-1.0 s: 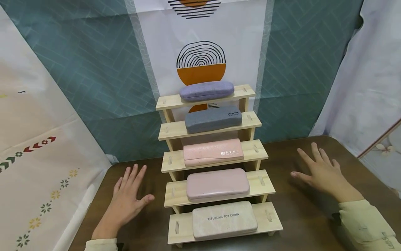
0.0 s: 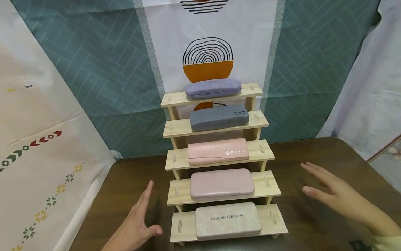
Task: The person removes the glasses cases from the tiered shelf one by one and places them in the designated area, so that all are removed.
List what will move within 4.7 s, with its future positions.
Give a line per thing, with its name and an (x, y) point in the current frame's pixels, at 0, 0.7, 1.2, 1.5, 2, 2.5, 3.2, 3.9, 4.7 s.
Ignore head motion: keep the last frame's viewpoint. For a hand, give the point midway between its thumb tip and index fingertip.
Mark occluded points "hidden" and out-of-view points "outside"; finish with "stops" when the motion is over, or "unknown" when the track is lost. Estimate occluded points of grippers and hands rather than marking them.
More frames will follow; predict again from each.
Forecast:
cream glasses case with black lettering: (228, 220) (228, 220) (228, 220) (228, 220) (228, 220) (228, 219) (231, 222) (245, 224) (263, 215)
left hand: (153, 203) (167, 214) (177, 223) stops
right hand: (300, 178) (280, 204) (261, 210) (249, 213) (244, 215) (247, 216) (249, 218) (263, 216) (285, 206)

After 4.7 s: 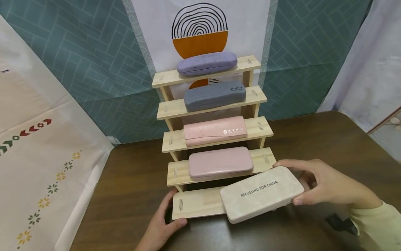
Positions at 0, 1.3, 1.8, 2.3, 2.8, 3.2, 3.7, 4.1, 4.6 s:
cream glasses case with black lettering: (261, 194) (307, 157) (317, 148) (320, 137) (307, 126) (300, 127) stops
right hand: (283, 184) (333, 152) (341, 143) (341, 133) (324, 124) (315, 124) stops

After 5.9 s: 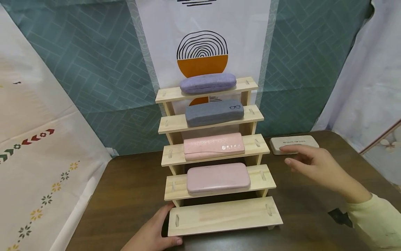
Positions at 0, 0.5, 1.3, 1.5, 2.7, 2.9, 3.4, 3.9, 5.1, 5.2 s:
mauve-pink rounded glasses case: (219, 178) (219, 178) (219, 178) (219, 178) (244, 181) (250, 181) (267, 176) (284, 172) (308, 167) (309, 166)
right hand: (282, 156) (250, 170) (236, 174) (235, 177) (259, 180) (267, 179) (284, 174) (304, 170) (328, 165) (328, 164)

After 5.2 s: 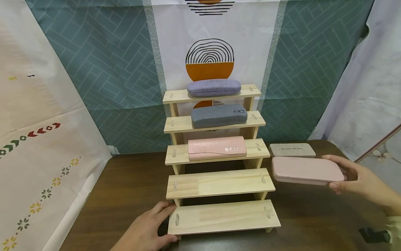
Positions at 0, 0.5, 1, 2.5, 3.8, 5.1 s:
mauve-pink rounded glasses case: (307, 171) (305, 167) (302, 170) (297, 166) (294, 170) (294, 170)
right hand: (325, 169) (320, 166) (316, 168) (315, 167) (284, 143) (236, 146)

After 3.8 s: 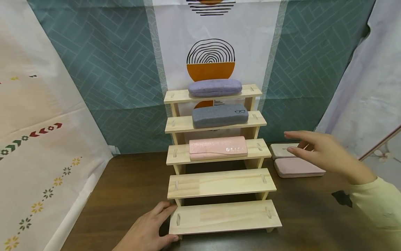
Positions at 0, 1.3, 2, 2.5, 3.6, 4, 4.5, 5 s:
peach-pink flap glasses case: (218, 148) (218, 148) (223, 149) (233, 151) (263, 147) (278, 148) (292, 151) (305, 153)
right hand: (285, 143) (237, 146) (242, 146) (251, 146) (283, 146) (297, 148) (313, 151) (326, 153)

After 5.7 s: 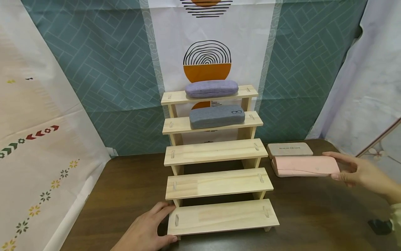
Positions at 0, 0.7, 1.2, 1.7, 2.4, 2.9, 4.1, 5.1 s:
peach-pink flap glasses case: (306, 166) (306, 180) (307, 182) (308, 182) (306, 183) (302, 184) stops
right hand: (326, 164) (323, 175) (323, 177) (323, 178) (322, 179) (318, 161) (233, 110) (229, 117)

